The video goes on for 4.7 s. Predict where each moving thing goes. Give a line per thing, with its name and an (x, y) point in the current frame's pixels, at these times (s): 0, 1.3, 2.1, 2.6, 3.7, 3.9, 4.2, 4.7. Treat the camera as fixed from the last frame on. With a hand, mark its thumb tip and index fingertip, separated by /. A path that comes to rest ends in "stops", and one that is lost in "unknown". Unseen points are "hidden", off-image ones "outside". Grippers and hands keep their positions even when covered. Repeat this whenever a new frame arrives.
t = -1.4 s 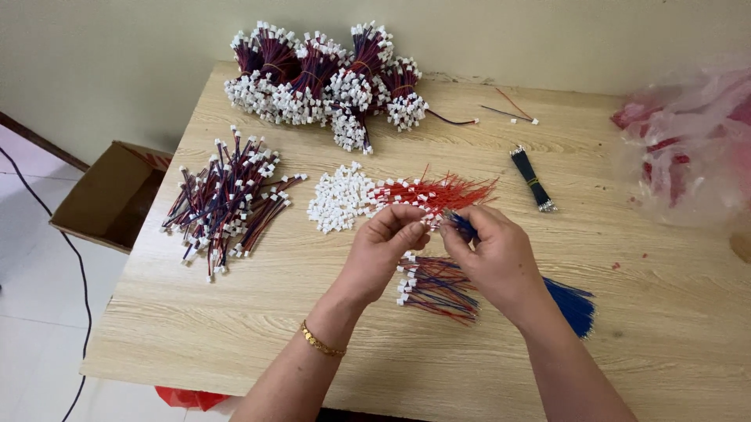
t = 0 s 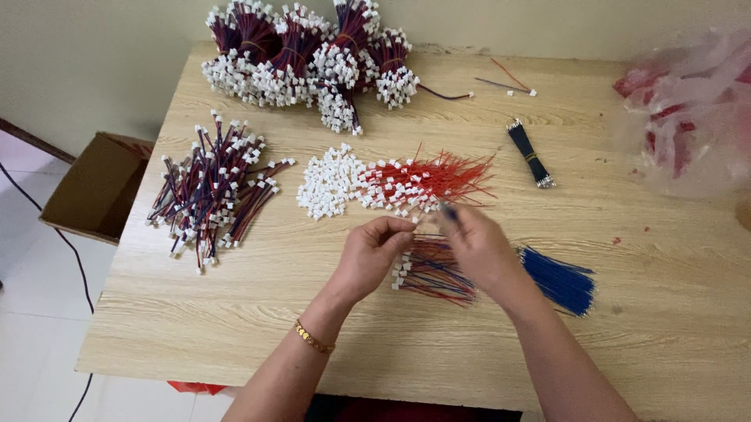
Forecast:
bunch of blue wires: (451, 215) (477, 200) (468, 217) (466, 220) (522, 200) (520, 195) (506, 206) (476, 201)
red wire with white connector: hidden (414, 162) (437, 210) (433, 213) (420, 239) hidden hidden hidden
left hand: (411, 238)/(415, 229) (403, 178)/(402, 172) (434, 215)/(437, 211) (417, 206)/(428, 202) (404, 241)/(403, 238) (413, 191)/(418, 183) (424, 177)/(423, 174) (426, 190)/(434, 174)
right hand: (445, 228)/(440, 229) (462, 198)/(462, 209) (442, 217)/(442, 212) (440, 219)/(445, 221) (506, 196)/(489, 202) (512, 195)/(497, 201) (498, 204)/(490, 211) (461, 200)/(461, 215)

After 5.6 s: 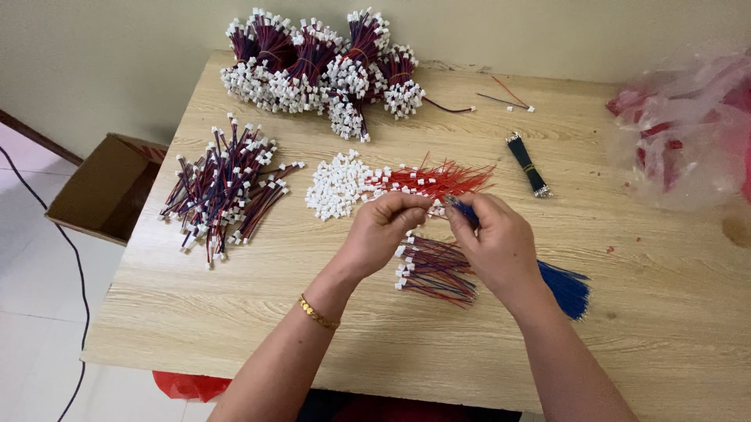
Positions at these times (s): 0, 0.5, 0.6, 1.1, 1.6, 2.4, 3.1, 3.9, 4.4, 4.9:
bunch of blue wires: (466, 212) (456, 215) (456, 214) (455, 216) (447, 225) (480, 203) (469, 207) stops
red wire with white connector: hidden hidden hidden hidden hidden hidden (427, 189) (436, 209) stops
left hand: (421, 211)/(431, 202) (416, 211)/(426, 201) (416, 210)/(426, 200) (417, 213)/(427, 203) (424, 222)/(431, 212) (404, 210)/(400, 205) (414, 195)/(416, 186) (430, 210)/(432, 204) (430, 212)/(431, 213) (419, 212)/(427, 204)
right hand: (449, 213)/(452, 205) (436, 217)/(442, 212) (437, 216)/(443, 212) (439, 216)/(444, 213) (436, 229)/(438, 221) (475, 202)/(468, 214) (456, 206)/(454, 216) (438, 211)/(435, 210) (441, 213)/(438, 209) (443, 211)/(446, 211)

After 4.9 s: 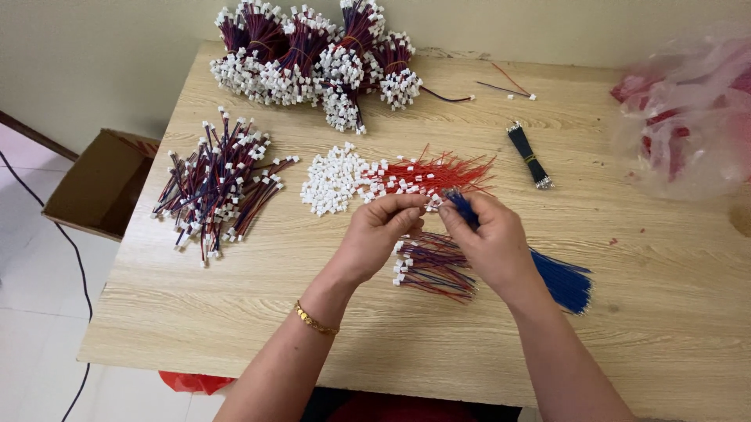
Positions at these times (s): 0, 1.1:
bunch of blue wires: (464, 209) (447, 221)
right hand: (441, 210)/(444, 210) (432, 226)/(437, 220)

